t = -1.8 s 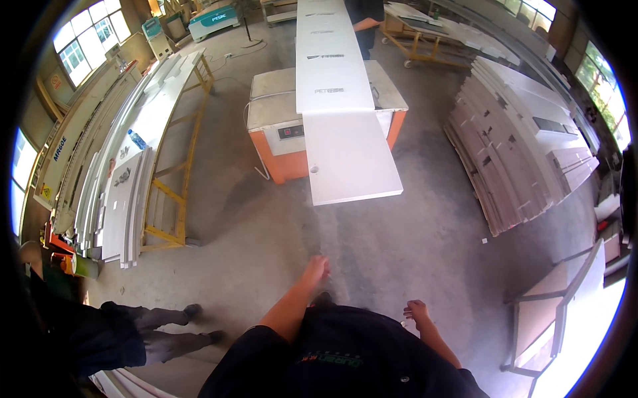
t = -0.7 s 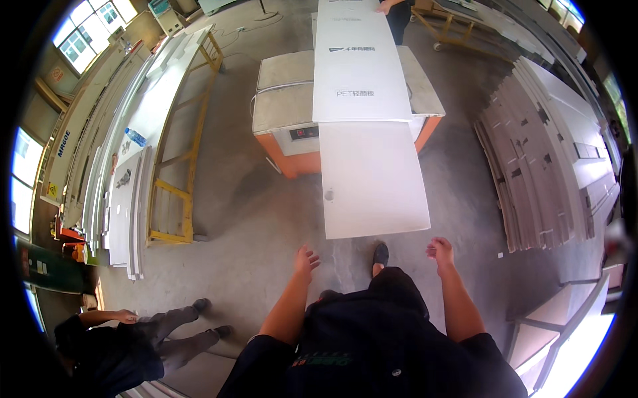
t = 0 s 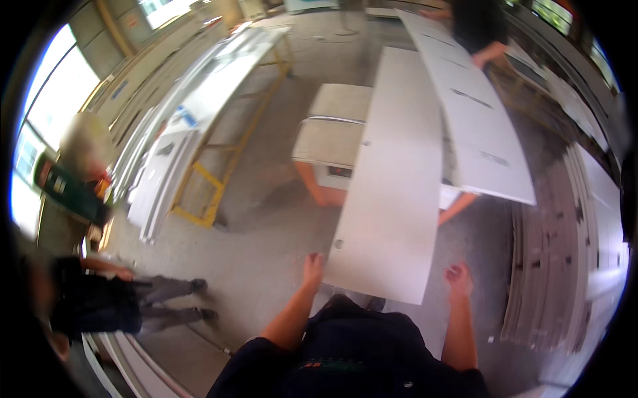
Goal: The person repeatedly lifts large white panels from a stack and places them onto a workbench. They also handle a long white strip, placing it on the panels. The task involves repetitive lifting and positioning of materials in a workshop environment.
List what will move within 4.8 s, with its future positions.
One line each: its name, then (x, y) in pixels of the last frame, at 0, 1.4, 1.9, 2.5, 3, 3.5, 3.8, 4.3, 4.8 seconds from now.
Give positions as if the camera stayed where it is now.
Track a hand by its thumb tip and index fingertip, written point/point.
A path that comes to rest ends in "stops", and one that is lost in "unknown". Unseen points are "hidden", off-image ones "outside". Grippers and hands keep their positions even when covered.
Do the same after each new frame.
left hand: (325, 255)/(323, 255) (325, 309)/(322, 309) (320, 317)/(318, 316) (293, 340)/(293, 338) (316, 362)/(317, 359) (314, 353)/(315, 349) (320, 358)/(321, 354) (322, 370)/(323, 364) (325, 363)/(323, 360)
right hand: (465, 268)/(461, 266) (396, 366)/(396, 366) (377, 394)/(377, 392) outside outside outside outside stops

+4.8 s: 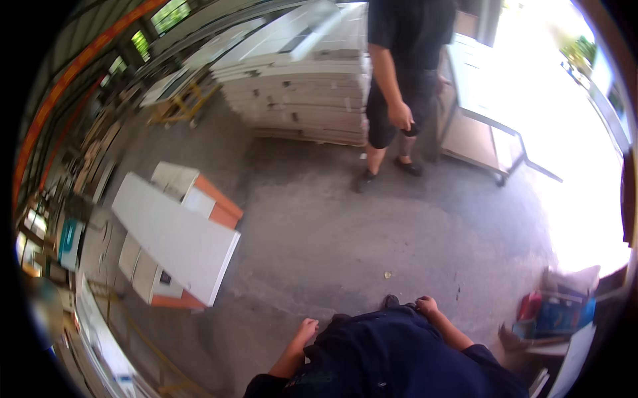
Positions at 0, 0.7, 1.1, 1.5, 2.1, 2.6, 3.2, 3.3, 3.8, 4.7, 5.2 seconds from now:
long white panel with hinge holes: (171, 233) (171, 233) (171, 233) (171, 233) (171, 233) (171, 233) (164, 225) (164, 225) (166, 227) (158, 218) (153, 207)
left hand: (317, 320)/(317, 322) (314, 352)/(313, 351) (310, 360)/(314, 362) (313, 342)/(314, 344) (275, 324)/(274, 330) (222, 312)/(224, 321) (222, 292)/(218, 302) (224, 292)/(216, 299) (230, 297)/(219, 302) (207, 279)/(201, 286) (184, 256)/(178, 262)
right hand: (415, 302)/(415, 302) (378, 270)/(379, 270) (332, 264)/(332, 264) (329, 242)/(330, 241) (275, 222)/(277, 223) (243, 225)/(247, 223) (241, 239)/(246, 230) (242, 239)/(246, 230) (240, 239)/(245, 230) (230, 222)/(232, 216) (207, 209)/(207, 200)

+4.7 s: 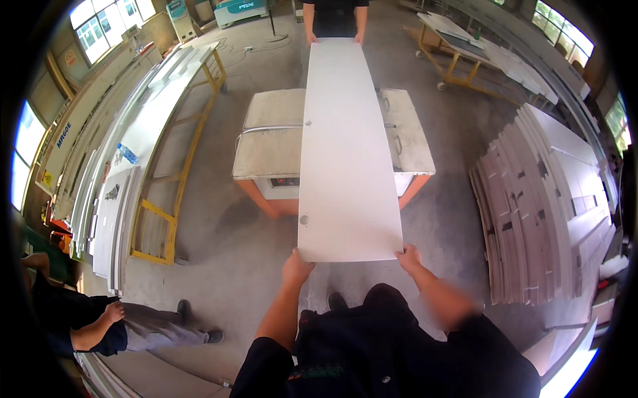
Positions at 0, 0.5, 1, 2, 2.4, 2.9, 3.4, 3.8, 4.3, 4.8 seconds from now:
long white panel with hinge holes: (345, 134) (351, 114) (347, 104) (355, 110) (355, 113) (353, 92) stops
long white plastic strap: (267, 128) (267, 128) (267, 128) (273, 135) (275, 130) (288, 38) (350, 94) (364, 95) (357, 102) (347, 103)
left hand: (314, 263)/(300, 255) (324, 211)/(310, 205) (320, 183)/(309, 181) (253, 133)/(256, 141) (254, 125)/(255, 129) (326, 105)/(335, 104) (267, 98)/(272, 93) (256, 103)/(257, 98) (251, 99)/(252, 99) (244, 113)/(245, 114)
right hand: (395, 254)/(401, 249) (398, 214)/(406, 204) (396, 191)/(403, 181) (401, 187)/(412, 182) (404, 187)/(412, 180) (344, 91)/(338, 78) (429, 108)/(431, 112) (455, 97)/(452, 102) (425, 103)/(422, 103) (400, 130)/(399, 134)

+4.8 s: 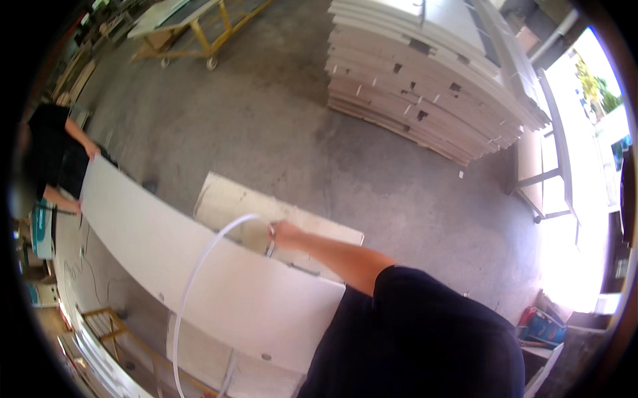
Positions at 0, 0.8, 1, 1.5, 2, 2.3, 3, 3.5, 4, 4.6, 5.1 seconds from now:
long white panel with hinge holes: (199, 274) (199, 274) (199, 274) (199, 274) (199, 277) (200, 273) (183, 266) (178, 257) (178, 258) (177, 259) (194, 268)
long white plastic strap: (199, 264) (258, 272) (260, 279) (256, 291) stops
left hand: (206, 394)/(202, 387) (222, 360)/(223, 355) (238, 373)/(240, 368) (275, 361)/(277, 358) (288, 354)/(289, 353) (288, 354)/(289, 355) (287, 354)/(289, 357) (288, 350)/(290, 353) stops
right hand: (271, 231)/(274, 230) (273, 244)/(273, 241) (278, 246)/(277, 243) (312, 245)/(311, 244) (329, 254)/(329, 252) (331, 273)/(333, 265) (332, 277)/(336, 265) (331, 273)/(335, 261) (331, 272)/(336, 261) (330, 268)/(332, 254) (330, 268)/(334, 256)

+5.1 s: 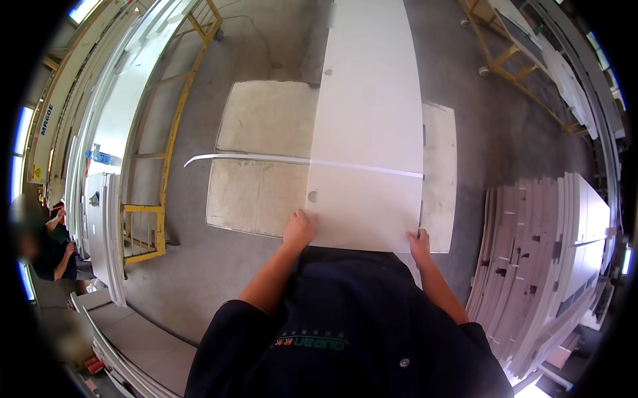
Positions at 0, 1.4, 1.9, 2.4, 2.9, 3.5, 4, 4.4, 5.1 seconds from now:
long white panel with hinge holes: (369, 104) (372, 93) (368, 106) (363, 121) (362, 191) (360, 279) (352, 327) (345, 350) (337, 346)
long white plastic strap: (361, 167) (365, 171) (362, 176) (353, 207) (347, 270) (349, 341) (340, 366) (336, 381) (327, 382)
left hand: (316, 216)/(302, 217) (313, 212)/(307, 214) (306, 216)/(300, 225) (294, 248)/(288, 253) (288, 316)/(283, 312) (299, 370)/(292, 362) (299, 391)/(292, 382) outside/(295, 392) outside/(285, 392)
right hand: (409, 234)/(416, 234) (405, 227)/(414, 231) (407, 230)/(410, 239) (399, 266)/(399, 269) (387, 320)/(388, 315) (383, 375)/(387, 367) (371, 392)/(377, 384) outside/(370, 395) outside/(359, 396)

